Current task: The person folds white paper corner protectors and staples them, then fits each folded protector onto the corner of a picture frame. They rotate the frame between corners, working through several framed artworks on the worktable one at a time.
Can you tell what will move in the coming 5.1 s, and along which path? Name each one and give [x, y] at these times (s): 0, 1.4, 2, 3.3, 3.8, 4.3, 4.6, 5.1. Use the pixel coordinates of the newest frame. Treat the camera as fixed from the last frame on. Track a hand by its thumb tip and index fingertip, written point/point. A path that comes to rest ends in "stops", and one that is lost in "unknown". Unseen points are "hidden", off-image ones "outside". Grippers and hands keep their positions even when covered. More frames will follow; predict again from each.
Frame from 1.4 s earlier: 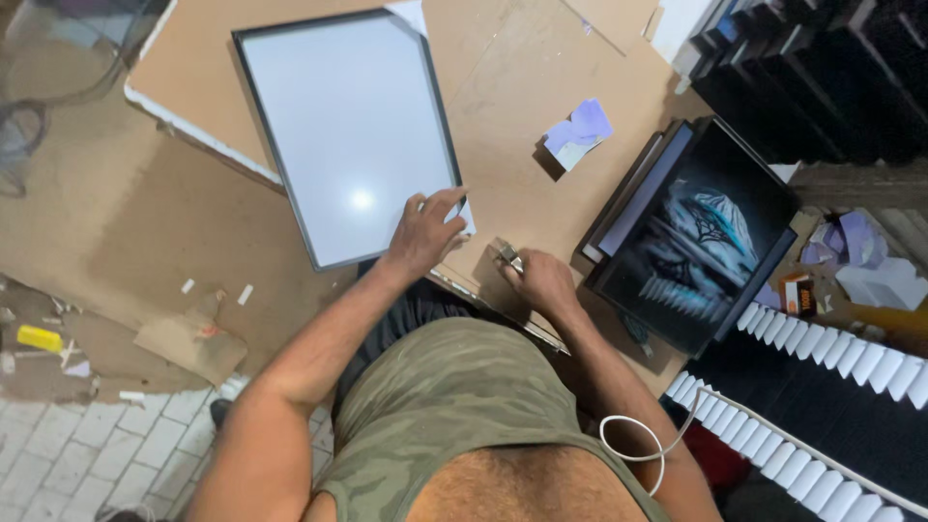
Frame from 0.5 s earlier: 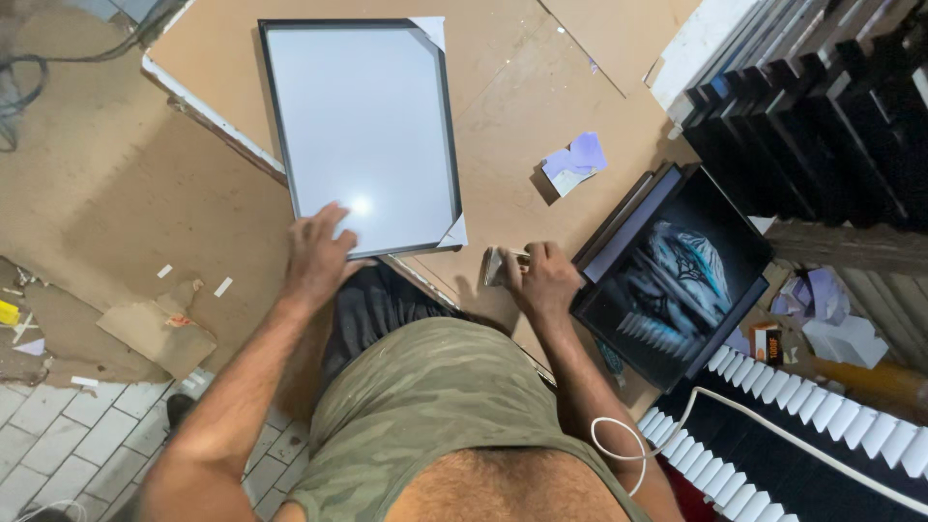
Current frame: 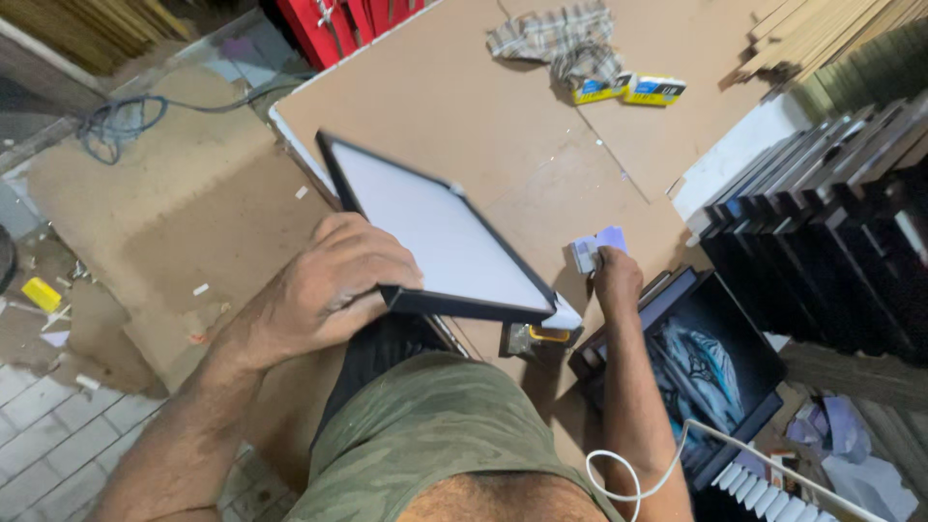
black picture frame with rose artwork: [435, 239] [439, 217] [482, 233] [439, 185] [437, 188] [437, 190] [438, 189] [455, 189]
metal staple gun with yellow trim: [534, 338] [534, 338] [534, 338] [534, 337] [505, 315] [504, 301] [538, 317] [542, 325]
white paper corner protector: [592, 251] [558, 220] [548, 266] [502, 273] [495, 285] [498, 283] [496, 284] [605, 238]
left hand: [379, 311]/[402, 281] [539, 240]/[535, 213] [549, 280]/[564, 230] [496, 292]/[498, 278] [487, 297]/[504, 280] [488, 298]/[494, 282] [398, 258]/[397, 228] [359, 215]/[383, 192]
right hand: [589, 249]/[593, 249] [589, 251]/[606, 235] [571, 239]/[559, 264] [535, 356]/[539, 337] [494, 330]/[503, 330] [486, 313]/[500, 319] [526, 316]/[552, 330] [605, 265]/[605, 256]

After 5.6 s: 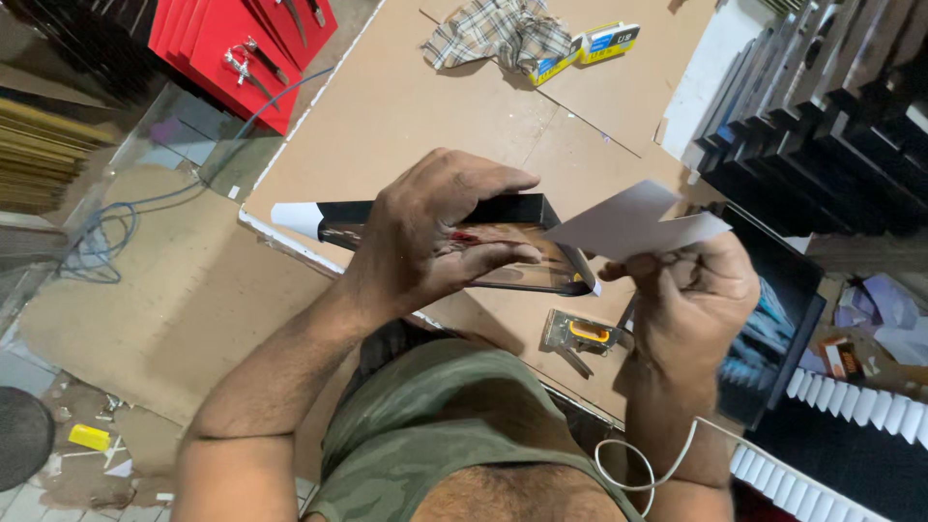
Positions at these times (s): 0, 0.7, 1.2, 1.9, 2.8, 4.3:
black picture frame with rose artwork: [450, 244] [450, 246] [450, 266] [409, 203] [414, 211] outside
metal staple gun with yellow trim: [580, 336] [580, 336] [580, 336] [560, 337] [506, 316] hidden
white paper corner protector: [594, 286] hidden hidden [462, 122] hidden hidden
white paper corner protector: [638, 225] [556, 238] [547, 299] [489, 290] [489, 293] outside
left hand: [520, 257]/[519, 182] [540, 266]/[546, 231] [542, 322]/[581, 262] [483, 296]/[479, 295] [487, 313]/[485, 300] [816, 470]/[838, 420]
right hand: [643, 247]/[663, 231] [573, 274]/[595, 257] [555, 265]/[542, 285] [555, 356]/[568, 336] [494, 321]/[507, 317] outside

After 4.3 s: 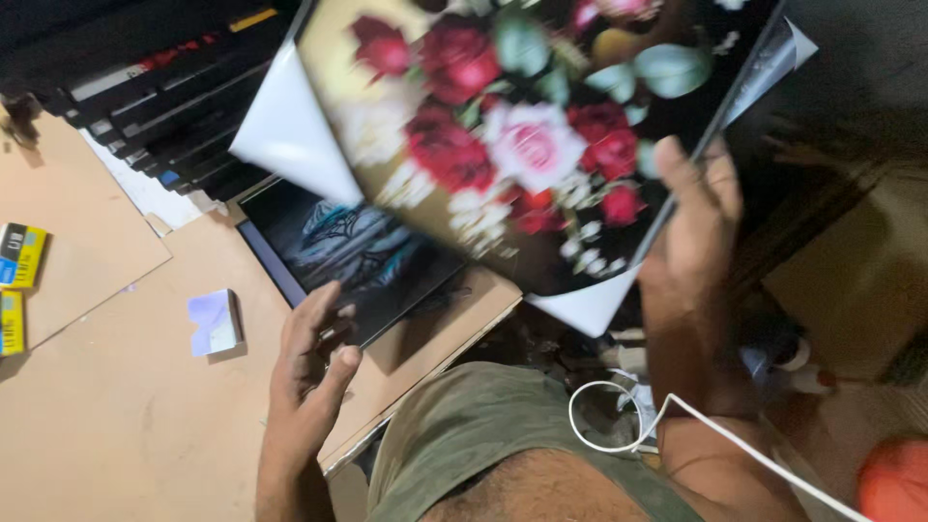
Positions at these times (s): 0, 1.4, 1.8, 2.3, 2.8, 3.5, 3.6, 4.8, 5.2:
black picture frame with rose artwork: [522, 130] [631, 62] [626, 65] [558, 94] hidden hidden hidden hidden hidden
black picture frame with blue mountain artwork: [355, 254] [341, 240] [342, 243] [281, 247] outside outside outside outside outside
white paper corner protector: [583, 307] [640, 180] [632, 180] [616, 183] hidden hidden hidden hidden hidden
white paper corner protector: hidden hidden hidden hidden hidden [143, 400] [94, 406] outside outside
left hand: [352, 352]/[330, 296] [336, 340]/[325, 337] [325, 320]/[320, 330] [265, 337]/[256, 327] outside outside outside outside outside
right hand: [666, 148]/[675, 109] [679, 171]/[767, 120] [603, 192]/[652, 151] [592, 224]/[661, 189] [150, 390]/[158, 369] [136, 386]/[147, 375] [87, 388]/[97, 379] outside outside

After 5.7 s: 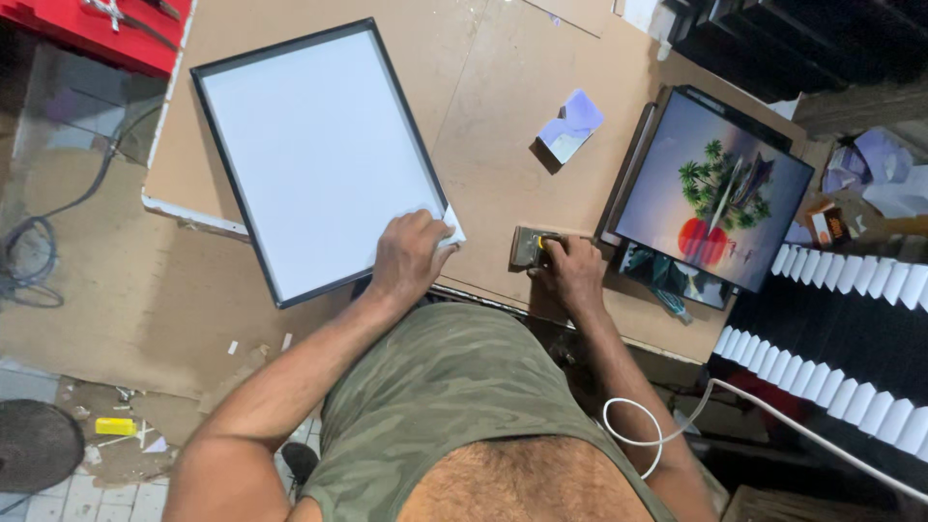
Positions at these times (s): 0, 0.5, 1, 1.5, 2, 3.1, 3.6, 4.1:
black picture frame with blue mountain artwork: [322, 160] [322, 163] [314, 158] [314, 163] [270, 314] [309, 245] [347, 269] [287, 190]
metal staple gun with yellow trim: [536, 249] [478, 244] [457, 243] [516, 260] [516, 260] [516, 260] [516, 260] [531, 249]
white paper corner protector: [452, 228] [446, 227] [432, 226] [445, 230] [493, 310] hidden hidden [436, 82]
white paper corner protector: hidden hidden hidden [553, 126] [558, 125] [489, 170] [487, 254] [470, 216]
left hand: [457, 249]/[449, 231] [451, 245]/[445, 226] [439, 248]/[429, 229] [312, 299]/[316, 284] [325, 323]/[298, 282] [463, 212]/[421, 181] [480, 298]/[483, 223] [474, 254]/[459, 227]
right hand: [534, 275]/[547, 242] [479, 260]/[491, 250] [457, 251]/[474, 244] [524, 157]/[544, 126] [536, 143]/[544, 132] [541, 201]/[564, 177] [505, 197]/[486, 222] [519, 283]/[530, 239]

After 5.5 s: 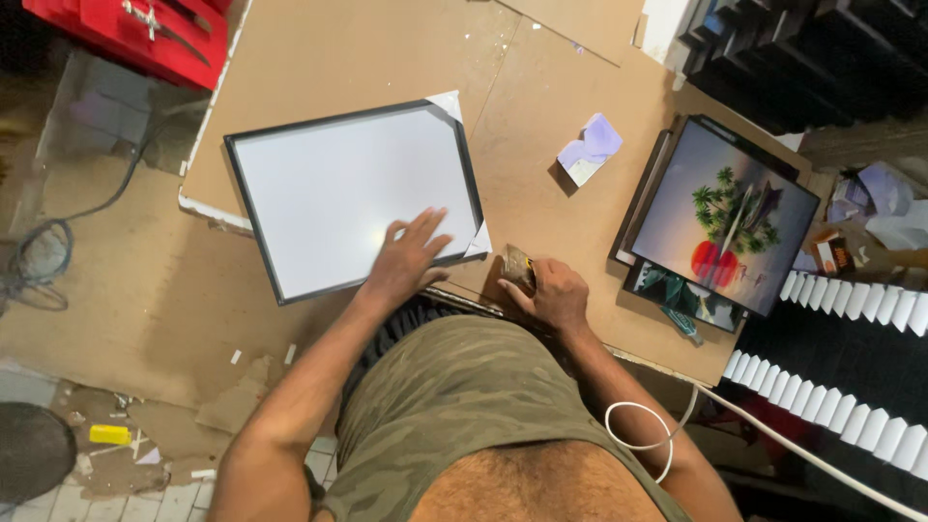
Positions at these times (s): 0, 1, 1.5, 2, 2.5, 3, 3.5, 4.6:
black picture frame with blue mountain artwork: [355, 196] [381, 251] [355, 255] [357, 271] [359, 251] [343, 173] [360, 181] [372, 304]
metal staple gun with yellow trim: [521, 268] [546, 311] [546, 311] [546, 311] [546, 311] [506, 284] [457, 276] [510, 318]
white paper corner protector: [447, 103] hidden hidden hidden hidden [231, 91] hidden [177, 252]
white paper corner protector: [478, 242] [582, 258] hidden hidden hidden [382, 61] hidden hidden
white paper corner protector: hidden [576, 105] [474, 208] [479, 255] [436, 194] [458, 247] [461, 247] [554, 340]
left hand: [450, 275]/[449, 236] [436, 243]/[411, 173] [463, 230]/[409, 178] [474, 290]/[459, 269] [459, 224]/[450, 159] [462, 259]/[453, 257] [465, 266]/[458, 253] [379, 371]/[389, 335]
right hand: [500, 280]/[530, 273] [626, 148]/[630, 143] [517, 223]/[539, 191] [513, 264]/[522, 237] [558, 202]/[559, 210] [526, 293]/[538, 278] [487, 278]/[498, 271] [571, 156]/[578, 147]

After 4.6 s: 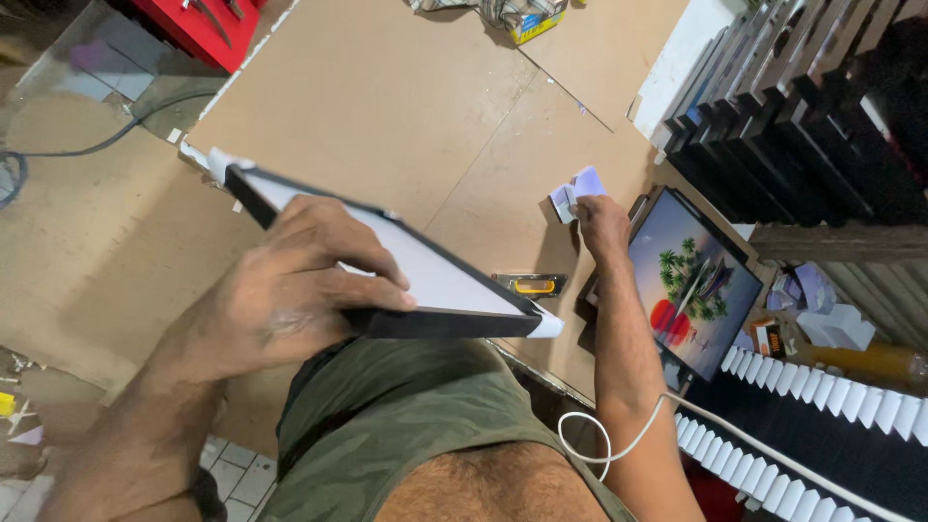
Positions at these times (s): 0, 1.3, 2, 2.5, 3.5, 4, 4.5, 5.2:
black picture frame with blue mountain artwork: [384, 261] [390, 241] [388, 248] [339, 184] [354, 193] [516, 236] outside outside
metal staple gun with yellow trim: [528, 287] [528, 287] [528, 287] [498, 302] [489, 288] [566, 313] [569, 322] [569, 322]
white paper corner protector: [220, 162] [214, 207] [211, 196] [237, 266] [263, 271] hidden hidden outside
white paper corner protector: hidden hidden hidden [231, 106] [250, 115] hidden hidden hidden
white paper corner protector: [547, 325] hidden hidden [441, 124] [456, 124] [649, 214] [871, 436] outside
white paper corner protector: [577, 194] [535, 221] [530, 249] [459, 254] [465, 257] [514, 230] [718, 422] outside
left hand: [372, 330]/[398, 289] [499, 247]/[506, 217] [509, 268]/[531, 215] [459, 265]/[453, 257] [445, 287]/[460, 251] [468, 245]/[456, 228] [773, 382]/[792, 331] [626, 324]/[616, 309]
right hand: [563, 199]/[571, 193] [561, 253]/[577, 237] [572, 223]/[567, 235] [499, 327]/[514, 297] [474, 287]/[502, 294] [596, 329]/[624, 312] outside outside

